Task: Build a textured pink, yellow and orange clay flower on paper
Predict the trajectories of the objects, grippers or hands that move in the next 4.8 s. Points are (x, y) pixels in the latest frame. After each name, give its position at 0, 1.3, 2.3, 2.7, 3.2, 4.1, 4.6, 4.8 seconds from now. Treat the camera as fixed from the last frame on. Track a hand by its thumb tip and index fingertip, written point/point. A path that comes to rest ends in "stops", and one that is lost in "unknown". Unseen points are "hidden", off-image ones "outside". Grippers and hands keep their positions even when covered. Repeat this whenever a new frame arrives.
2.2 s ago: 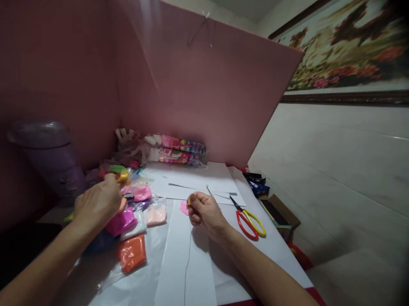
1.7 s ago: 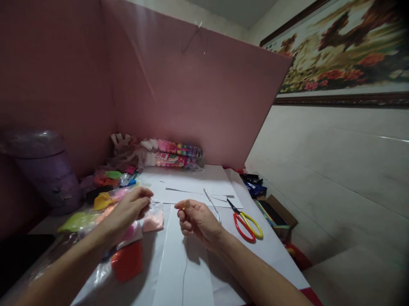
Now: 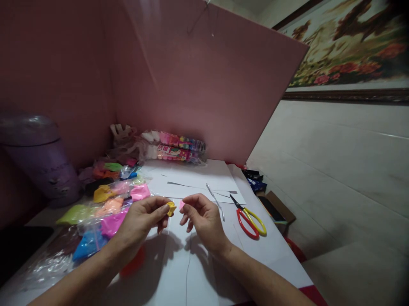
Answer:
left hand: (174, 205)/(174, 207) (177, 208)/(177, 215) (179, 210)/(181, 208) (176, 207)/(179, 205) (179, 208)/(175, 205) (179, 211)/(178, 210) (179, 211)/(177, 216) (178, 208)/(179, 214)
right hand: (183, 205)/(183, 204) (177, 219)/(172, 213) (183, 213)/(177, 209) (182, 217)/(172, 210) (177, 220)/(173, 213) (180, 216)/(173, 213) (178, 216)/(174, 215) (179, 215)/(177, 214)

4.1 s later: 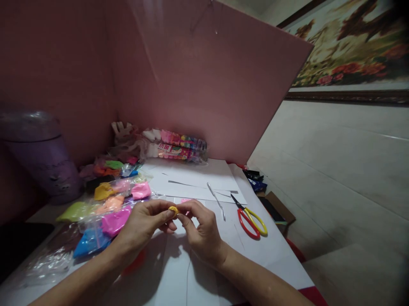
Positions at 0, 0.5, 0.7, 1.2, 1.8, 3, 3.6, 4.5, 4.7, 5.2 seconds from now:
clear bag of yellow clay: (104, 191) (104, 191) (104, 191) (104, 191) (104, 191) hidden hidden (161, 212) (161, 215) (165, 222)
small lump of yellow clay: (173, 210) (173, 210) (176, 211) (173, 210) (171, 208) hidden (192, 205) (199, 202) (196, 203) hidden
left hand: (181, 210)/(179, 209) (181, 210)/(178, 215) (180, 207)/(181, 213) (181, 211)/(177, 215) (177, 205)/(174, 202) (124, 178)/(128, 174) (115, 179)/(113, 181) (171, 203)/(165, 205) (171, 206)/(169, 208) (175, 214)/(172, 218)
right hand: (181, 214)/(175, 211) (180, 215)/(175, 214) (180, 214)/(178, 212) (182, 218)/(175, 216) (187, 210)/(180, 206) (185, 200)/(183, 203) (196, 189)/(184, 199) (191, 203)/(183, 200) (189, 204)/(180, 204) (187, 217)/(172, 217)

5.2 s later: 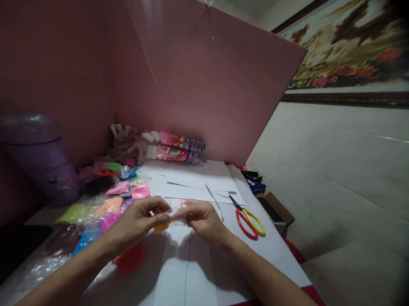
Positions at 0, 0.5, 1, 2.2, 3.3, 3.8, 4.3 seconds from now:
clear bag of yellow clay: (163, 223) (165, 219) (166, 218) (165, 216) (166, 213) stops
left hand: (173, 215)/(170, 219) (172, 219)/(171, 203) (171, 211)/(169, 204) (170, 202)/(167, 205) (178, 217)/(171, 212) (175, 212)/(169, 209) (177, 216)/(171, 202)
right hand: (185, 218)/(170, 218) (185, 214)/(173, 208) (188, 217)/(170, 209) (182, 215)/(172, 209) (180, 221)/(166, 217) (174, 217)/(172, 213) (175, 217)/(172, 216)

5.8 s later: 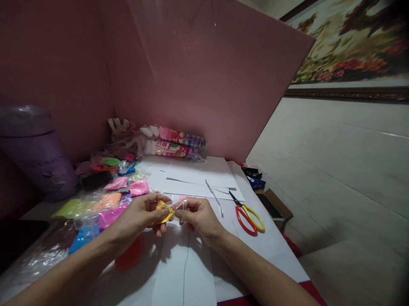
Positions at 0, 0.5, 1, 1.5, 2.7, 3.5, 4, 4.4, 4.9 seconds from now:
left hand: (175, 208)/(171, 203) (180, 213)/(175, 211) (175, 208)/(172, 207) (173, 201)/(172, 207) (172, 201)/(167, 208) (172, 200)/(168, 206) (172, 199)/(168, 205) (171, 200)/(170, 206) (171, 198)/(169, 194)
right hand: (173, 210)/(171, 211) (169, 214)/(171, 216) (172, 208)/(173, 209) (173, 213)/(172, 209) (177, 216)/(174, 211) (175, 217)/(170, 209) (176, 217)/(174, 215) (176, 218)/(169, 211) (176, 208)/(172, 206)

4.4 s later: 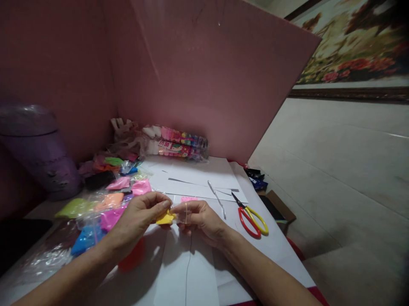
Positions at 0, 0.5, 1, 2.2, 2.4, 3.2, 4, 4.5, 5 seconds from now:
clear bag of yellow clay: (166, 218) (168, 208) (166, 207) (165, 205) (165, 205) (167, 205) (168, 200) (158, 207) (164, 200)
left hand: (174, 201)/(173, 207) (174, 199)/(171, 195) (176, 208)/(171, 193) (175, 209)/(169, 195) (176, 208)/(169, 195) (181, 206)/(173, 196) (180, 218)/(178, 225) (172, 228)/(175, 238) (182, 221)/(182, 234)
right hand: (179, 219)/(172, 212) (179, 210)/(175, 207) (176, 212)/(173, 206) (177, 211)/(172, 210) (175, 216)/(170, 211) (178, 209)/(174, 214) (182, 218)/(169, 214) (174, 227)/(170, 238) (177, 208)/(174, 226)

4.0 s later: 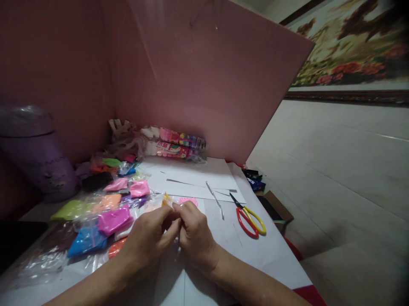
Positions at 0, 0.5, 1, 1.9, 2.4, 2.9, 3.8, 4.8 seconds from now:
clear bag of yellow clay: (166, 201) (156, 208) (162, 201) (167, 202) stops
left hand: (178, 219)/(176, 226) (170, 229)/(173, 239) (180, 222)/(180, 235) (177, 203)/(172, 202) (178, 207)/(171, 208) (177, 207)/(170, 207) (177, 209)/(170, 210) (180, 209)/(173, 212)
right hand: (180, 219)/(168, 215) (172, 228)/(168, 240) (175, 209)/(172, 227) (183, 213)/(171, 205) (183, 215)/(168, 213) (180, 216)/(167, 209) (174, 212)/(169, 207) (183, 215)/(171, 214)

